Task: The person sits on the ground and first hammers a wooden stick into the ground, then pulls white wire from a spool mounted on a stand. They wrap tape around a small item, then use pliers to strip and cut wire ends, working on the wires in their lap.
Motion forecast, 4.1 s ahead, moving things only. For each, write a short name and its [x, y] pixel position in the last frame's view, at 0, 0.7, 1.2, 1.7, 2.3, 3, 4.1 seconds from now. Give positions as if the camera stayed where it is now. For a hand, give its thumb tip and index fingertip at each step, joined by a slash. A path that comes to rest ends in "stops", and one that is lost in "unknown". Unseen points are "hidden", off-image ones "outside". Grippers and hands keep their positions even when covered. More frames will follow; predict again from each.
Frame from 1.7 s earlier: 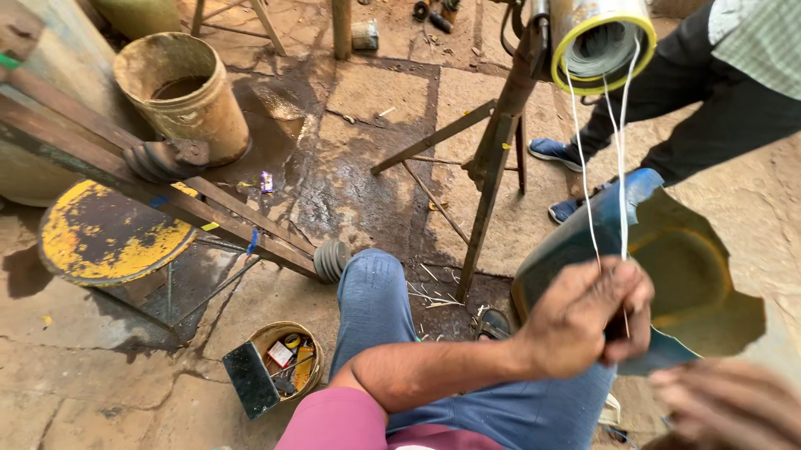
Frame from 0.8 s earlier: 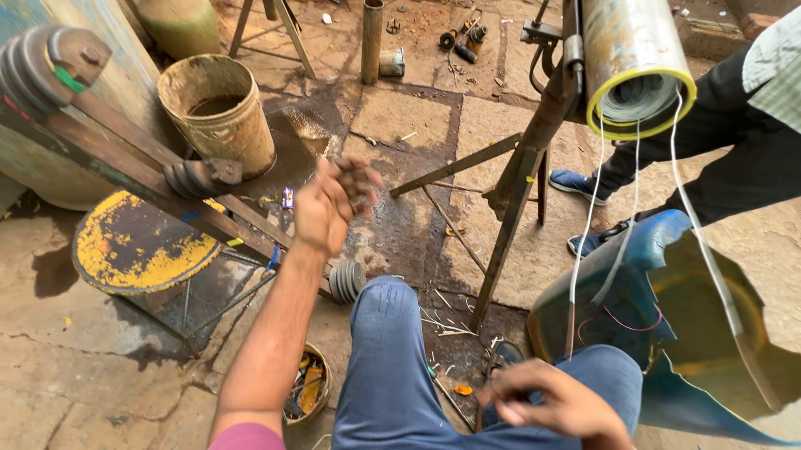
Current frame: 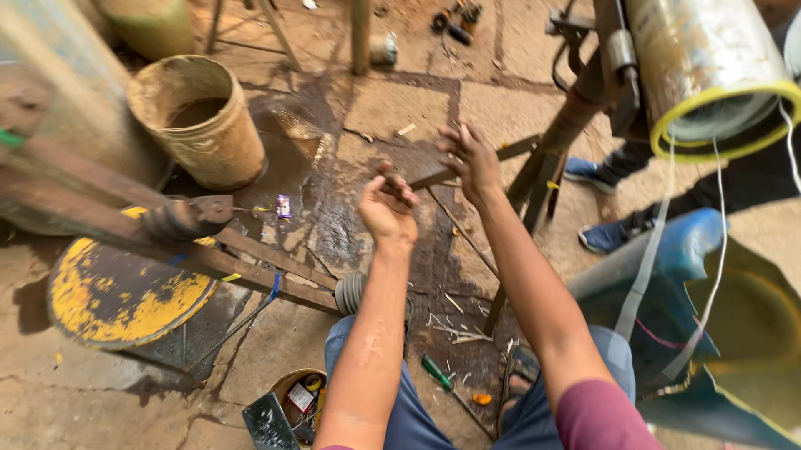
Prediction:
yellow tape roll: hidden hidden hidden hidden [498, 214] [542, 270] [521, 261]
clear plastic tape wrapper: hidden hidden hidden hidden [502, 223] hidden [526, 259]
left hand: [379, 177]/[389, 165] [345, 160]/[356, 153] [347, 161]/[357, 155] [372, 158]/[385, 156] [503, 222]/[492, 205] [535, 282]/[529, 259] [511, 255]/[510, 239]
right hand: [464, 130]/[458, 117] [504, 64]/[479, 80] [519, 27]/[495, 30] unknown

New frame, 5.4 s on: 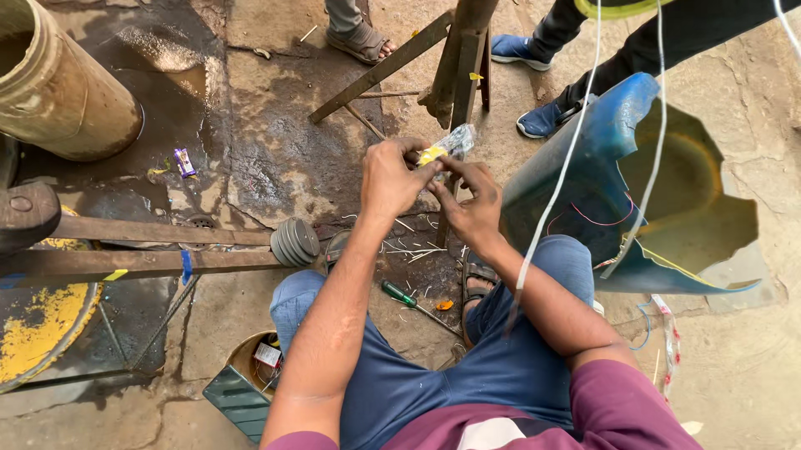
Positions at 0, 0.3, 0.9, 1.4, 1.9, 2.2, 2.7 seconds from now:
yellow tape roll: [433, 155] [444, 159] [470, 158] [463, 167] [462, 165] [472, 157] [471, 168]
clear plastic tape wrapper: [457, 140] [418, 168] [417, 188] [401, 233] stops
left hand: [437, 164]/[426, 147] [423, 157]/[418, 145] [416, 184]/[421, 158] [451, 148]/[460, 161] [462, 152]/[470, 174] [473, 155]/[468, 184] [474, 155]/[473, 185]
right hand: [432, 185]/[445, 159] [455, 174]/[467, 152] [495, 163]/[479, 134] [482, 164]/[473, 141] [455, 187]/[468, 137] [459, 188]/[475, 135] [461, 190]/[477, 138]

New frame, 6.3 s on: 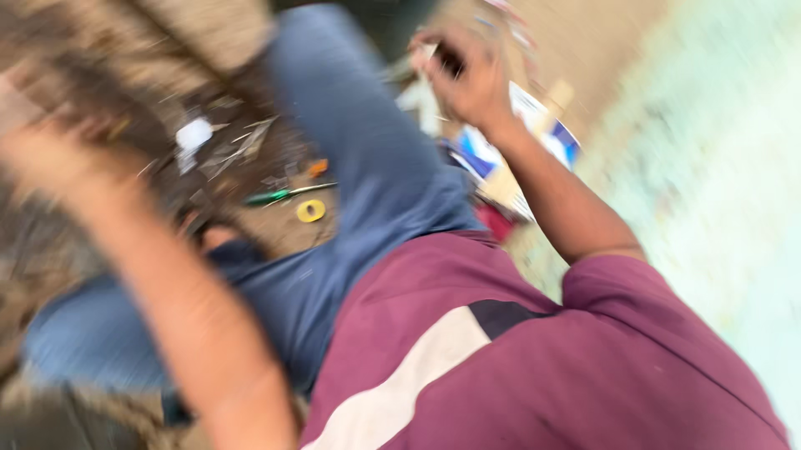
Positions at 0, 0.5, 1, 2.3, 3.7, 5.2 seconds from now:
red cloth rag: [494, 222] [465, 228] [474, 252] [182, 64] [169, 99] [55, 120]
grey cable with coloured wire ends: hidden hidden [148, 179] [191, 48] [214, 84] outside
right hand: [419, 64]/[424, 48] [479, 211]/[482, 222] [507, 245]/[510, 252] outside/[164, 14] [207, 29]/[169, 48] [83, 70]/[48, 83]

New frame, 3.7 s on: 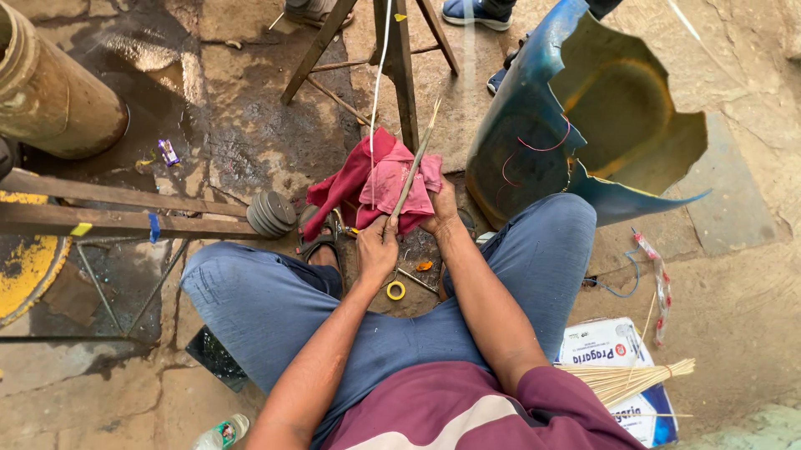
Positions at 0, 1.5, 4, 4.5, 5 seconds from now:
red cloth rag: [379, 181] [329, 161] [462, 137] [469, 155] [455, 123]
grey cable with coloured wire ends: [407, 188] [313, 105] hidden hidden hidden
left hand: [393, 217]/[391, 227] [320, 110]/[332, 109] unknown
right hand: [428, 161]/[400, 157] [357, 146]/[337, 141] [524, 100]/[523, 89] [493, 116]/[496, 122] [478, 120]/[471, 94]

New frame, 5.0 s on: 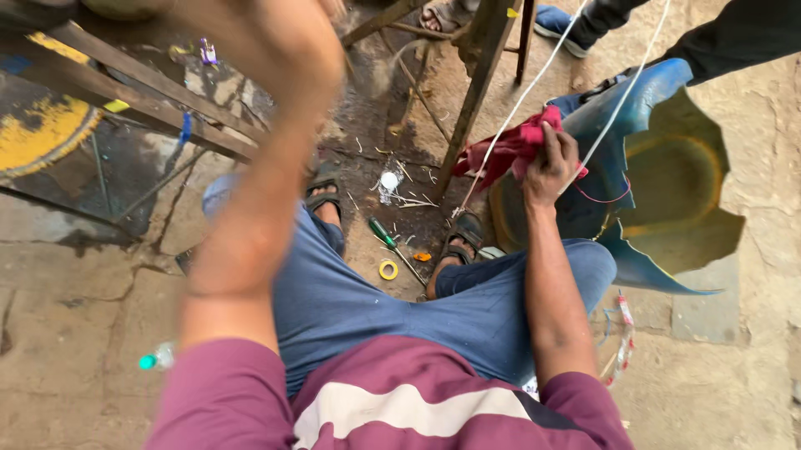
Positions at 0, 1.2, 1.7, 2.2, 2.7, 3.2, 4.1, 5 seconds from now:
red cloth rag: [513, 148] [469, 153] stops
grey cable with coloured wire ends: hidden [417, 174] [416, 172] [409, 184] [413, 180] [411, 178] [422, 191] [401, 174]
right hand: [534, 152]/[539, 125] [431, 164]/[431, 162] [428, 162]/[427, 160] [417, 174]/[413, 163] [415, 173]/[418, 176] [416, 173]/[420, 180] [433, 160]/[434, 168] [425, 163]/[419, 161]

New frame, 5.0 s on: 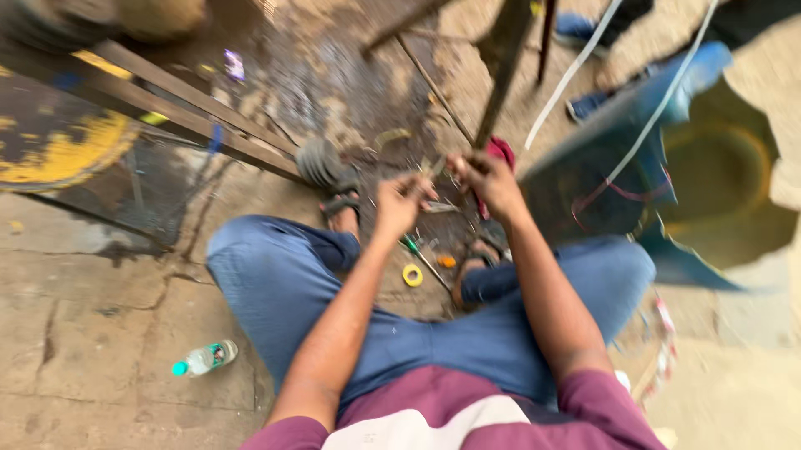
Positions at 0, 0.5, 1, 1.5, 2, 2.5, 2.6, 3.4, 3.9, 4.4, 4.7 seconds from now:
grey cable with coloured wire ends: [432, 175] [395, 161] [368, 198] [346, 228] [444, 217] [419, 177] [414, 170] [419, 176] [429, 172] stops
red-handled pliers: hidden hidden [479, 397] [478, 382] [589, 405] [487, 199] [472, 186] [449, 211] [449, 213] [447, 210] [443, 204]
left hand: [429, 179]/[435, 180] [399, 174]/[400, 169] unknown
right hand: [456, 163]/[450, 162] [540, 189]/[540, 191] [498, 401]/[503, 404] [467, 395]/[467, 401] [580, 409]/[571, 396] [472, 233]/[478, 203] [460, 219]/[461, 190] [476, 249]/[436, 219] [454, 237]/[447, 222] [454, 235]/[445, 216] [453, 225]/[451, 207]

